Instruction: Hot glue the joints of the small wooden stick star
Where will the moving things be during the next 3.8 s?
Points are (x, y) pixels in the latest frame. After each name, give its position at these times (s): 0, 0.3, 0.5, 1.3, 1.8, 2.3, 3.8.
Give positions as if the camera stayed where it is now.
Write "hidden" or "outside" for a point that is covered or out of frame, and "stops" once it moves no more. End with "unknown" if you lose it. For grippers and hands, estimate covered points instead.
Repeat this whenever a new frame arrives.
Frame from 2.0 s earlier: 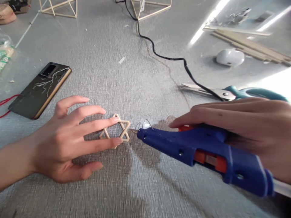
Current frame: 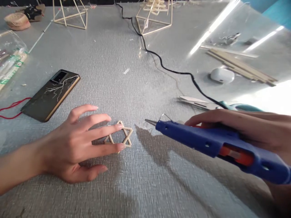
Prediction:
blue hot glue gun: (218, 144) (213, 149) (209, 153) (199, 148) (189, 158) (173, 155) (154, 83)

